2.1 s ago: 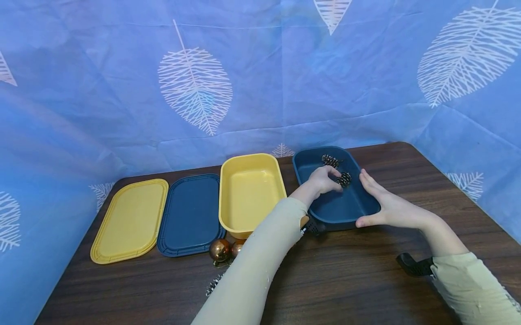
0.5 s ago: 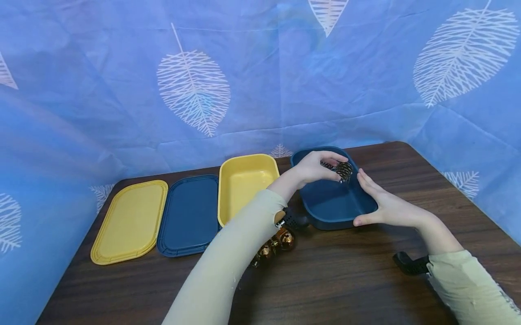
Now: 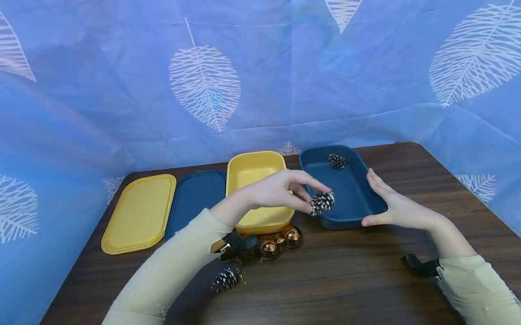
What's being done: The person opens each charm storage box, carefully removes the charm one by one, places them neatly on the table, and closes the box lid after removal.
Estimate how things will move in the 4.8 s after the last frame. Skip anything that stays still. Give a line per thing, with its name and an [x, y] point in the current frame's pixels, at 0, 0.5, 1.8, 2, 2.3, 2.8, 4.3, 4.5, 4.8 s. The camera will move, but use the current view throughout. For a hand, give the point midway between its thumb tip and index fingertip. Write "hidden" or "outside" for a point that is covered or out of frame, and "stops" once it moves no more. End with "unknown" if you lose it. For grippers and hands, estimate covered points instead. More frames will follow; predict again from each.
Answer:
white-tipped pine cone ornament: [322, 202] [268, 240] [256, 276] stops
left hand: [327, 200] [273, 239] [260, 275] [261, 275] [261, 274] [258, 270] [301, 168] [312, 153] [322, 146]

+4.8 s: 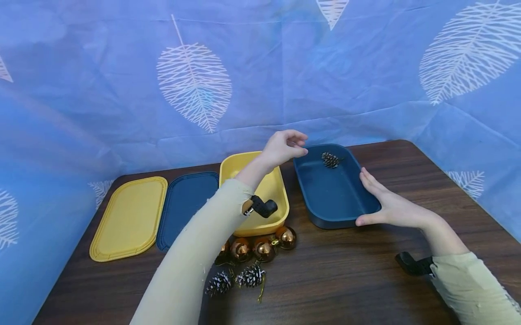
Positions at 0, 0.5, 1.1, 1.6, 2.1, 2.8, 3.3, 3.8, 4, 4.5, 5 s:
white-tipped pine cone ornament: [330, 160] [330, 160] [336, 163] [338, 166] [339, 168] [352, 153] [348, 150] [322, 188] [307, 207] [287, 247] [284, 270]
left hand: [315, 145] [335, 139] [339, 153] [346, 165] [346, 166] [356, 150] [350, 148] [323, 186] [309, 206] [287, 248] [288, 271]

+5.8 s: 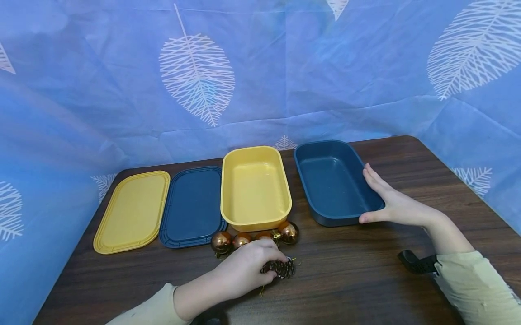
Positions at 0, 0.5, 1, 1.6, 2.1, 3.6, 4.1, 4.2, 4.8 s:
yellow box lid: [133, 211] [133, 211] [133, 211] [133, 211] [133, 211] [129, 204] [131, 196] [131, 195] [135, 182]
left hand: [288, 269] [287, 269] [282, 265] [188, 208] [117, 216] [95, 215] unknown
right hand: [367, 192] [355, 188] [294, 196] [285, 196] [284, 200] stops

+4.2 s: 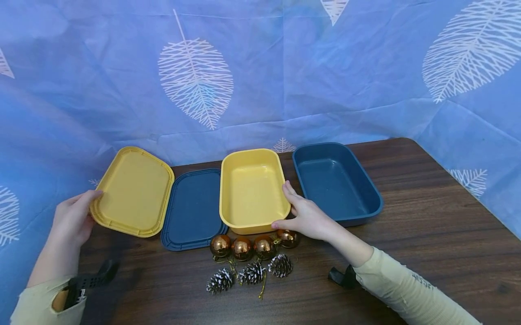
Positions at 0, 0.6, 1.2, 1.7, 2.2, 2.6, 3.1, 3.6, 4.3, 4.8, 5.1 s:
yellow box lid: [130, 197] [134, 185] [158, 181] [181, 177] [193, 171] [207, 171] [233, 165] [227, 180] [237, 190] stops
right hand: [284, 203] [284, 203] [284, 203] [284, 202] [283, 201] [281, 198] [262, 179] [260, 173] [267, 176] [270, 179] [274, 179]

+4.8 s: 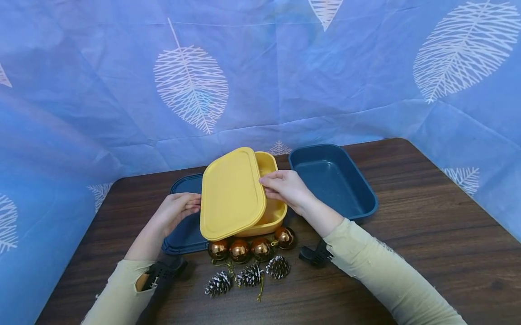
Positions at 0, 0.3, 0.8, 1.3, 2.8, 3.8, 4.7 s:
yellow box lid: [233, 193] [233, 192] [246, 187] [251, 186] [248, 188] [251, 191] [251, 191]
left hand: [205, 195] [207, 192] [215, 184] [220, 184] [220, 185] [174, 196] [166, 212]
right hand: [266, 181] [270, 182] [281, 180] [285, 179] [287, 183] [336, 179] [367, 192]

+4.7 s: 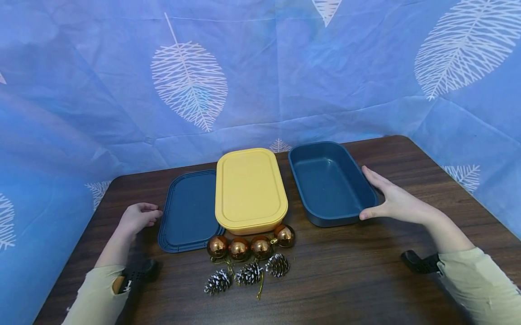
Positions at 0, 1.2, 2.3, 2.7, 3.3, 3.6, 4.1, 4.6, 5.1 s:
dark blue box lid: [191, 210] [183, 210] [176, 180] [184, 163] [255, 166] [278, 167] [290, 171] [299, 171] [311, 173]
left hand: [165, 211] [162, 205] [155, 161] [161, 144] [236, 139] [261, 140] [284, 142] [301, 141] [318, 143]

